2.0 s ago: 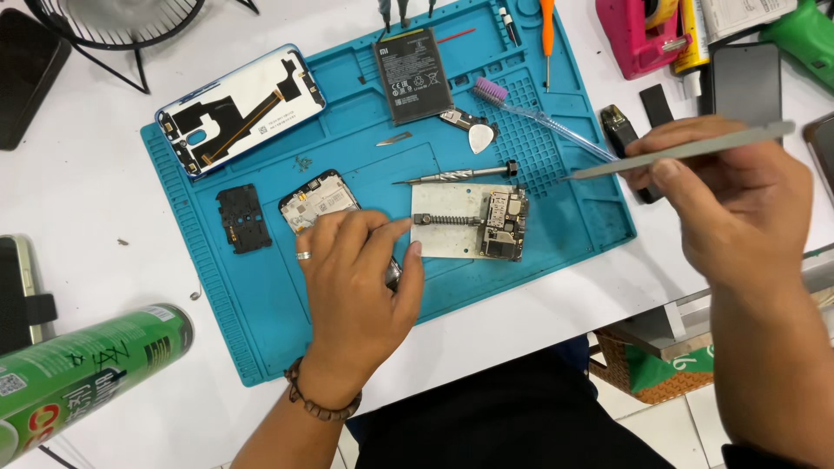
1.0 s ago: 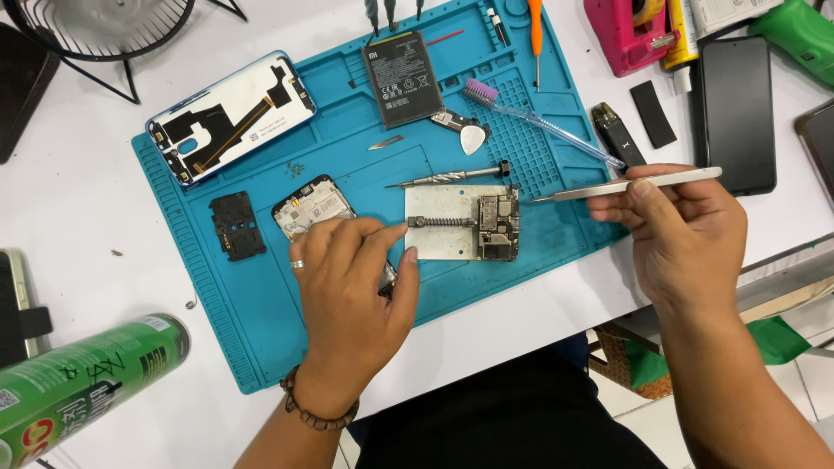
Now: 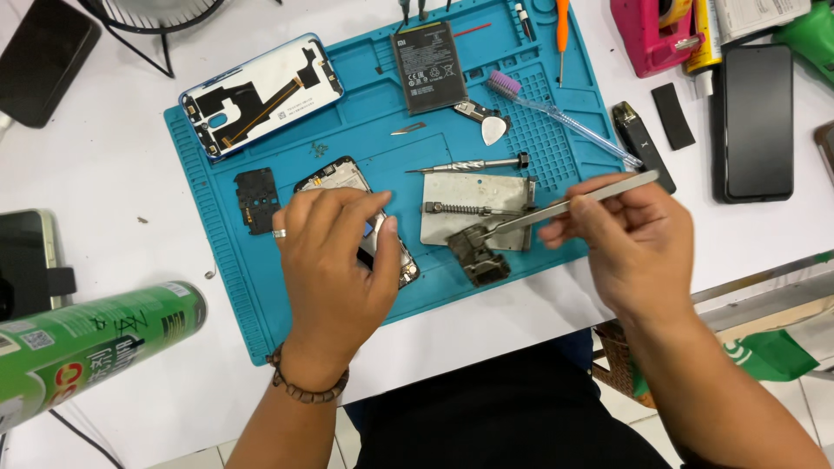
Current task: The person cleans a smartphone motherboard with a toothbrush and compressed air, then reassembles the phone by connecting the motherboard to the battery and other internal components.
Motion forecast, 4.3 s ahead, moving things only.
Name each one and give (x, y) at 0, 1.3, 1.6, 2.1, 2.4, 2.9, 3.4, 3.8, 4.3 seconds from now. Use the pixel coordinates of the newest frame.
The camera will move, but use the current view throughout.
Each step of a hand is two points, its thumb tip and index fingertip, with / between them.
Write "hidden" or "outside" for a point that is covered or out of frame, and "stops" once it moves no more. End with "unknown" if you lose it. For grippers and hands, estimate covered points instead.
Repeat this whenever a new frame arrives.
metal tweezers: (571, 205) (558, 267) (545, 265) (542, 277) (534, 261) (561, 243) (575, 231) (575, 244) (559, 241)
smartphone motherboard: (478, 255) (454, 266) stops
metal spring-clamp board holder: (477, 211) (477, 211) (479, 213) (479, 209) (491, 199) (518, 179) (538, 162) (546, 176) (529, 172)
left hand: (388, 216)/(391, 200) (427, 228)/(420, 212) (430, 215)/(422, 209) (424, 212)/(426, 205) (442, 219)/(440, 215) (471, 205)/(474, 200) (486, 191)/(489, 183) (488, 210)/(495, 200) (472, 208)/(473, 198)
right hand: (575, 199)/(567, 193) (570, 279)/(573, 265) (560, 288)/(560, 288) (550, 282)/(545, 284) (547, 273)/(542, 273) (568, 258)/(565, 259) (578, 244)/(574, 240) (577, 257)/(573, 254) (562, 250)/(559, 247)

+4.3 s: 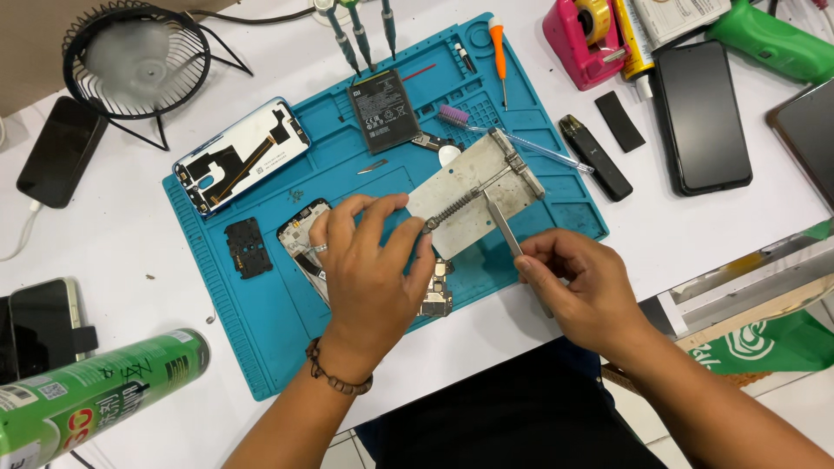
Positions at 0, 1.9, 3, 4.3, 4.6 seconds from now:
metal tweezers: (517, 253) (718, 229) (677, 242) (525, 223) (525, 223)
metal spring-clamp board holder: (474, 194) hidden outside hidden hidden
clear toothbrush with purple bristles: (515, 139) (515, 139) (515, 139) (581, 116) (580, 124)
right hand: (521, 261)/(519, 258) (728, 239)/(715, 238) (685, 254)/(682, 249) (623, 164)/(620, 156) (621, 167)/(616, 149)

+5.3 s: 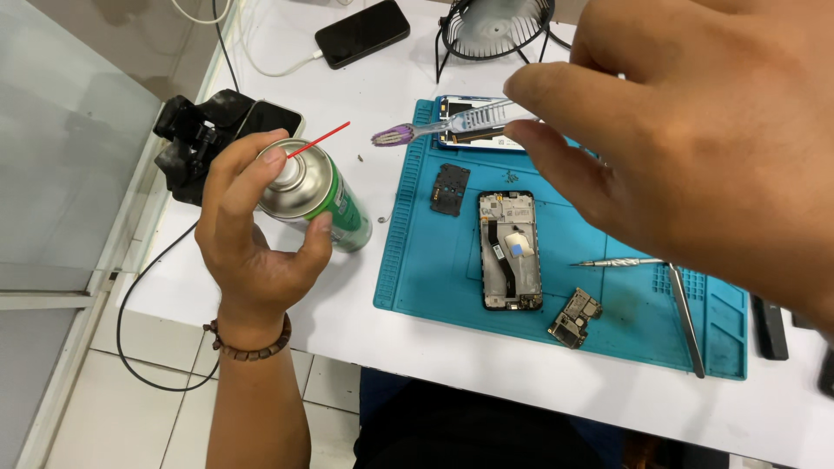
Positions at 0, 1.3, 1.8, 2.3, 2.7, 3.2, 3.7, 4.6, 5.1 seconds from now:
smartphone motherboard: (575, 318) (575, 318) (575, 318) (575, 319) (576, 319) (573, 319) (578, 322) (575, 316) (591, 313)
clear toothbrush with purple bristles: (463, 122) (636, 263) (614, 379) (613, 370) (620, 376) (611, 365) (637, 376) (631, 363) (619, 365)
green spray can with red straw: (323, 199) (324, 204) (359, 213) stops
left hand: (321, 205)/(279, 161) (319, 227)/(282, 145) (411, 296)/(401, 264) (496, 287)/(498, 269) (535, 299)/(537, 285) (510, 282)/(515, 276) (504, 280)/(509, 275) (530, 290)/(531, 287) (573, 326)/(596, 303)
right hand: (526, 118)/(547, 92) (720, 292)/(720, 286) (643, 399)/(636, 382) (646, 393)/(643, 380) (652, 399)/(647, 387) (647, 389)/(642, 377) (671, 398)/(665, 381) (662, 385)/(659, 374) (651, 384)/(650, 372)

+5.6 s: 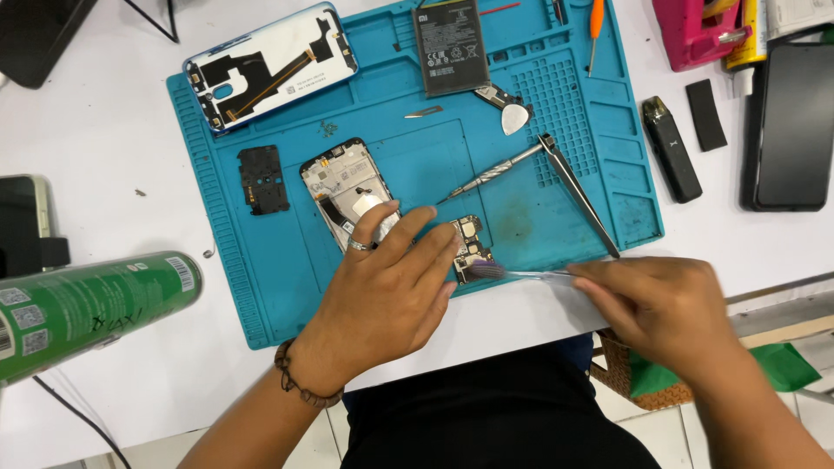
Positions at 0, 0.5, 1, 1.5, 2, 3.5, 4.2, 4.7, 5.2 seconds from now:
clear toothbrush with purple bristles: (541, 274) (547, 278) (532, 288) (547, 274) (544, 274) (549, 276) (548, 271) (553, 276) (537, 289)
right hand: (580, 288)/(576, 274) (579, 291)/(575, 276) (562, 293)/(563, 283) (583, 284)/(585, 276) (579, 287)/(585, 282) (587, 287)/(590, 284) (582, 282)/(589, 283) (585, 283)/(591, 284) (572, 288)/(579, 290)

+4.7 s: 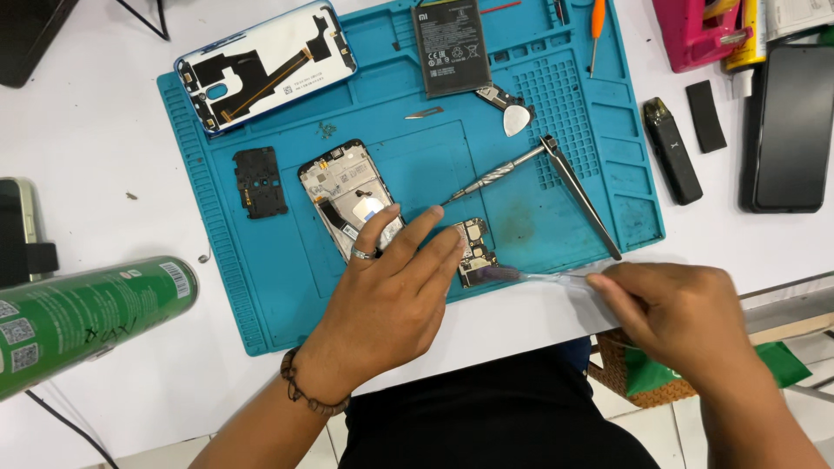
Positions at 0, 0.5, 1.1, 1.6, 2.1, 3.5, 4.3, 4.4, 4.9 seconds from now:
clear toothbrush with purple bristles: (554, 278) (539, 291) (536, 289) (567, 274) (598, 236) (532, 321) (559, 277) (548, 278) (552, 277)
green spray can with red straw: (78, 318) (78, 318) (78, 318) (78, 318) (78, 318) (321, 351) (39, 353) (48, 349) (63, 342)
left hand: (445, 276)/(463, 244) (446, 276)/(464, 245) (446, 276)/(464, 246) (445, 284)/(462, 250) (16, 362)/outside (346, 379)/(331, 417) (17, 358)/outside (9, 352)/outside (18, 350)/outside
right hand: (587, 285)/(592, 286) (574, 290)/(580, 292) (573, 287)/(581, 292) (616, 279)/(624, 287) (653, 252)/(650, 224) (627, 358)/(603, 291) (603, 280)/(606, 285) (592, 279)/(599, 286) (589, 281)/(611, 291)

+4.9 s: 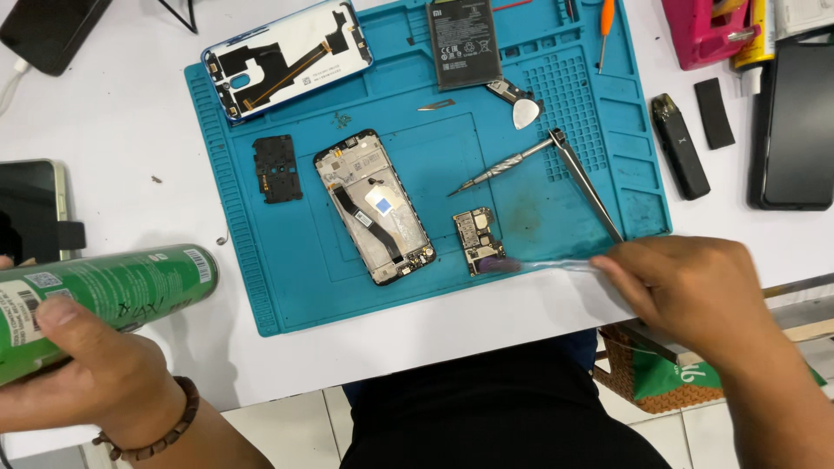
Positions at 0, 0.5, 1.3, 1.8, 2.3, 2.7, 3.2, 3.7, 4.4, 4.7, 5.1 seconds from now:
clear toothbrush with purple bristles: (558, 264) (539, 270) (546, 265) (565, 258) (547, 262) (566, 255) (547, 265) (541, 263) (548, 265) (551, 264) (564, 257)
right hand: (595, 267)/(617, 279) (599, 264)/(620, 276) (583, 266)/(619, 289) (594, 252)/(634, 276) (577, 257)/(626, 280) (594, 247)/(642, 275) (579, 258)/(628, 281) (578, 256)/(626, 284) (579, 261)/(624, 286) (580, 262)/(622, 286) (591, 252)/(637, 280)

